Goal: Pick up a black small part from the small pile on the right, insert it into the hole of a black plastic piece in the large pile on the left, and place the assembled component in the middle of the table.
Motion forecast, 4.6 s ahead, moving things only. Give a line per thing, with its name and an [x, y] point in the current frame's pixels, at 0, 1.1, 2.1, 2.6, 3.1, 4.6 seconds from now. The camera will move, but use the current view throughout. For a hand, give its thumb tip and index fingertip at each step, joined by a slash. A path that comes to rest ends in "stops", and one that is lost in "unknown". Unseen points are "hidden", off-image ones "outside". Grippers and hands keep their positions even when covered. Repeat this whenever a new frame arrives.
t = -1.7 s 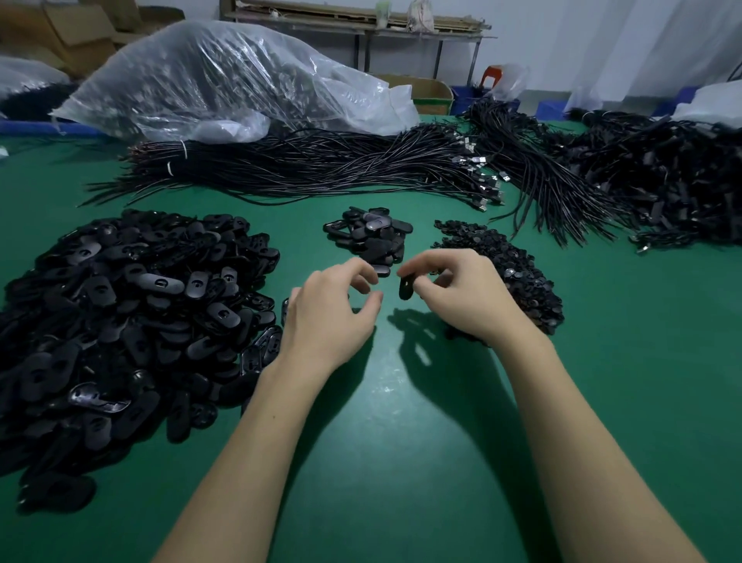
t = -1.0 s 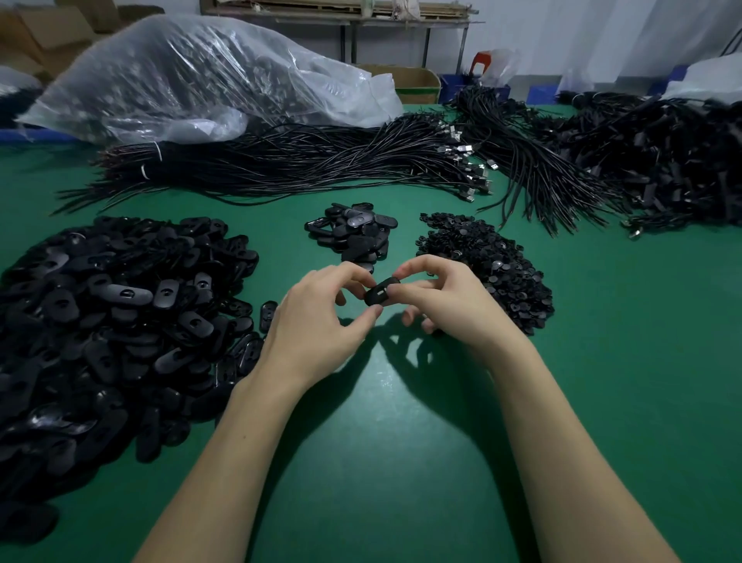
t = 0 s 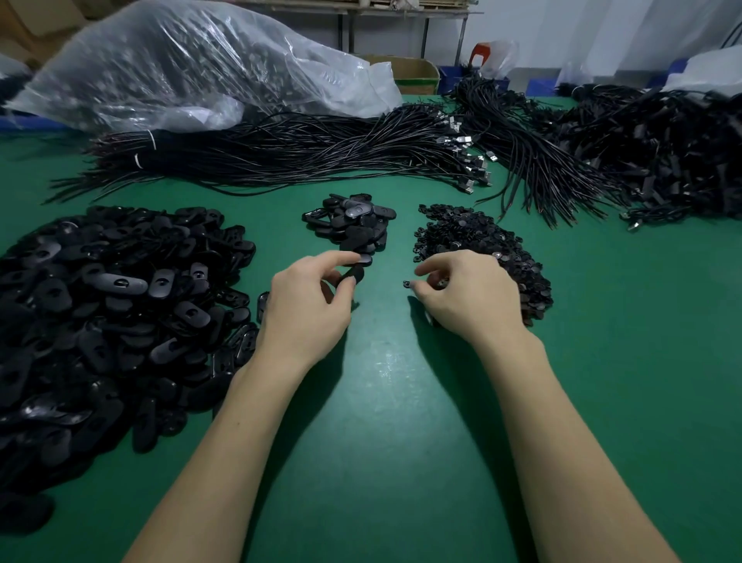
black oval plastic piece: [352, 276] [367, 283] [375, 282] [369, 283] [365, 290] [360, 251]
small black round insert: [407, 283] [380, 272] hidden hidden hidden hidden
left hand: [351, 276]/[363, 262] [372, 292]/[366, 274] [389, 293]/[366, 284] [369, 282]/[378, 278] [364, 282]/[370, 276] [365, 290]/[356, 284]
right hand: [414, 275]/[415, 268] [385, 273]/[379, 267] [379, 279]/[386, 272] [371, 286]/[380, 281] [376, 290]/[375, 285] [370, 254]/[366, 240]

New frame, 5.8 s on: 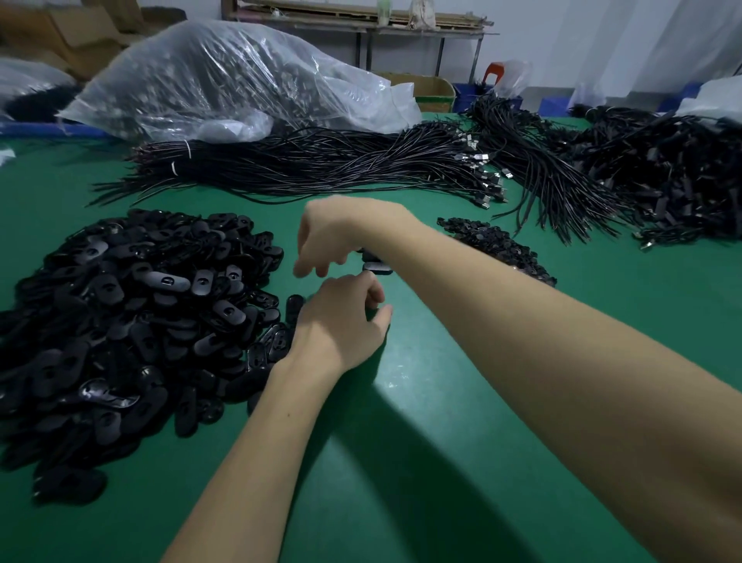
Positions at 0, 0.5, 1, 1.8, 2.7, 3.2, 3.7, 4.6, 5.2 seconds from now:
black oval plastic piece: [294, 309] [301, 295] [307, 283] [411, 291] [397, 299] [391, 297] [390, 300] [397, 296] [392, 299]
left hand: [387, 303]/[378, 304] [379, 307]/[367, 306] [388, 301]/[381, 300] [423, 303]/[419, 276] [403, 305]/[397, 290] [399, 302]/[393, 286] [400, 301]/[394, 287] [402, 304]/[410, 288] [391, 297]/[397, 296]

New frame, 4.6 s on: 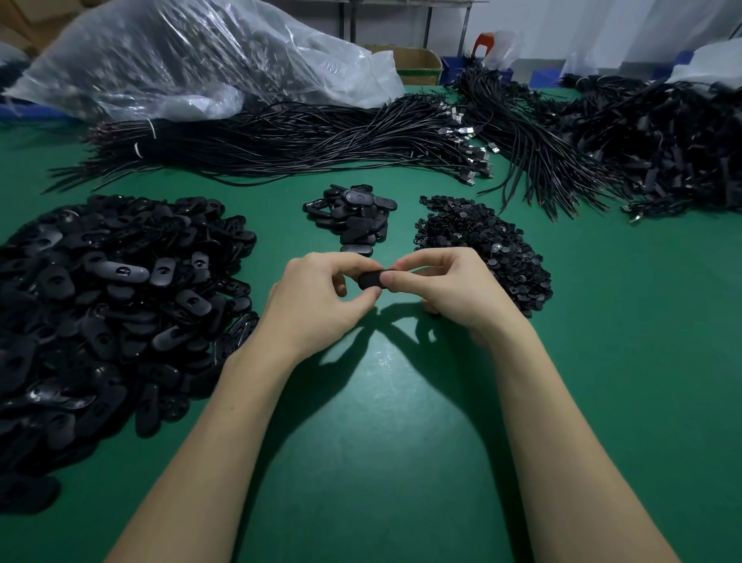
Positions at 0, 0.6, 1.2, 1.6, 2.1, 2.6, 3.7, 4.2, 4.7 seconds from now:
black oval plastic piece: [372, 280] [367, 283] [365, 286] [366, 290] [367, 284] [376, 215] hidden hidden hidden
black oval plastic piece: hidden [234, 287] [234, 287] [234, 287] [234, 287] [234, 287] [234, 287] [238, 287] [277, 215]
left hand: [379, 287]/[388, 271] [368, 281]/[374, 279] [365, 284]/[368, 280] [360, 286]/[367, 281] [366, 282]/[367, 275] [371, 284]/[365, 279] [372, 290]/[366, 284] unknown
right hand: [381, 274]/[391, 273] [379, 284]/[381, 281] [372, 287]/[378, 288] [371, 294]/[381, 292] [377, 295]/[373, 277] [379, 217]/[381, 208] [306, 207]/[304, 212] [234, 283]/[240, 271] [279, 214]/[279, 214]

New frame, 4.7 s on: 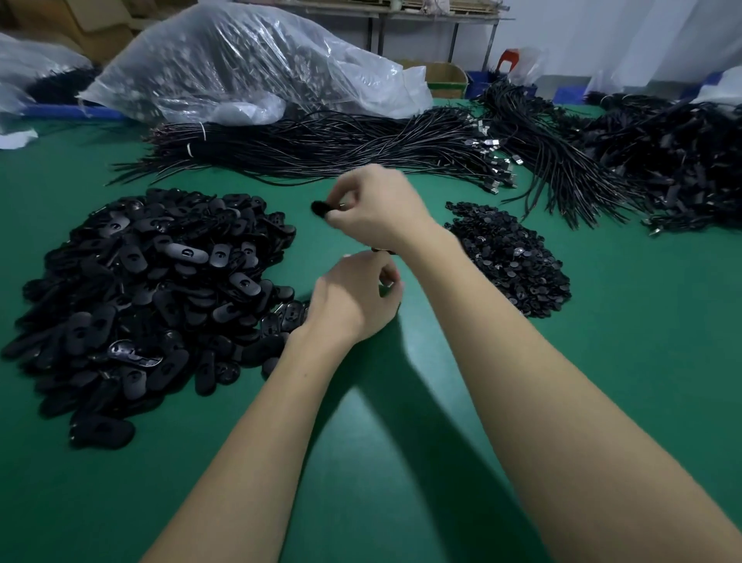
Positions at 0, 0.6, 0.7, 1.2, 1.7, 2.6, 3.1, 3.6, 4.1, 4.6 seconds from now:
black oval plastic piece: [323, 210] [430, 269] [424, 271] [420, 277] [409, 274] stops
small black round insert: hidden hidden hidden hidden [454, 279] [446, 272] [432, 268] hidden hidden hidden
left hand: [394, 276]/[388, 273] [401, 275]/[403, 249] [405, 277]/[410, 244] [411, 285]/[409, 270] [403, 280]/[394, 269] [410, 282]/[400, 272] [412, 283]/[403, 271] [413, 290]/[406, 277] [409, 286]/[410, 272] [407, 274]/[401, 269]
right hand: [324, 210]/[324, 210] [431, 279]/[420, 257] [426, 280]/[424, 253] [439, 266]/[434, 256] [459, 282]/[457, 282] [445, 271]/[445, 265] [437, 271]/[430, 265] [420, 276]/[441, 258] [419, 274]/[435, 262] [413, 271]/[420, 273]

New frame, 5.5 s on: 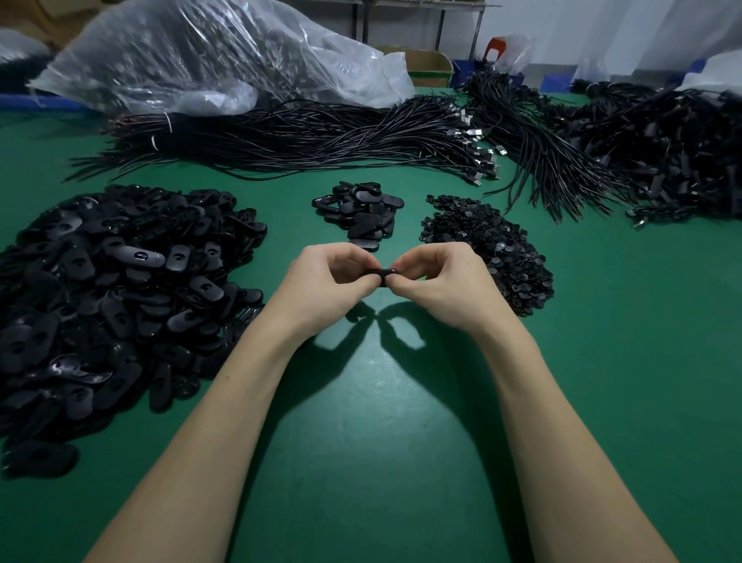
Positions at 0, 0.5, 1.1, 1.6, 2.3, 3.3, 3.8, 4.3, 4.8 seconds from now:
black oval plastic piece: [384, 276] [384, 281] [376, 271] [382, 215] hidden hidden hidden hidden hidden
black oval plastic piece: hidden hidden hidden hidden hidden hidden hidden [307, 227] [410, 278]
left hand: [377, 278]/[381, 273] [380, 282]/[383, 279] [374, 269]/[369, 262] [378, 272]/[372, 269] unknown
right hand: [387, 277]/[392, 277] [385, 283]/[394, 284] [383, 286]/[376, 263] [384, 220]/[381, 207] [249, 279]/[257, 269] [236, 276]/[234, 268] [248, 292]/[225, 290] [312, 203]/[304, 209] [423, 277]/[413, 270]

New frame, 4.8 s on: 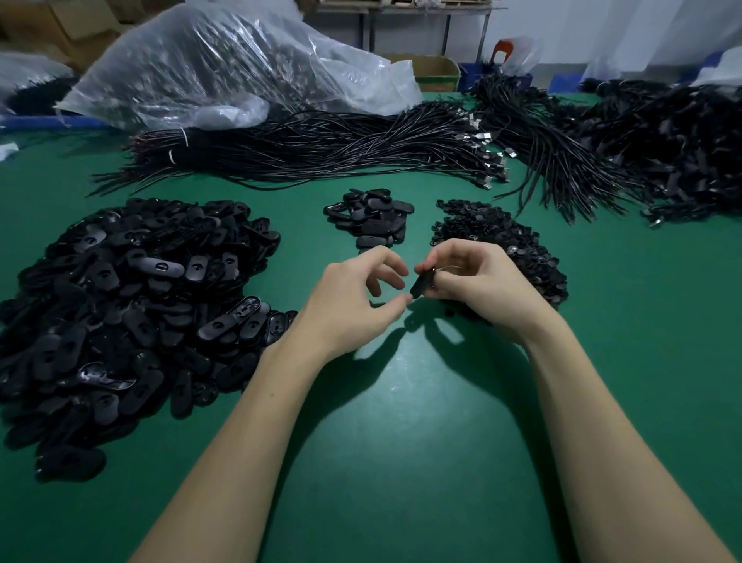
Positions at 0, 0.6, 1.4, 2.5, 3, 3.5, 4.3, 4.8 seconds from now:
black oval plastic piece: [422, 283] [409, 288] [383, 278] [396, 277] [399, 278] [404, 282] [397, 278] [395, 278]
left hand: [408, 296]/[405, 275] [419, 307]/[418, 271] [405, 284]/[389, 273] [404, 288]/[400, 269] [409, 288]/[405, 272] [411, 293]/[412, 275] [397, 282]/[403, 273] [395, 284]/[401, 275]
right hand: [435, 282]/[424, 275] [415, 280]/[421, 256] [447, 294]/[449, 292] [417, 275]/[417, 273] [406, 273]/[408, 273] [407, 280]/[422, 269] [414, 285]/[411, 275] [406, 284]/[408, 279]

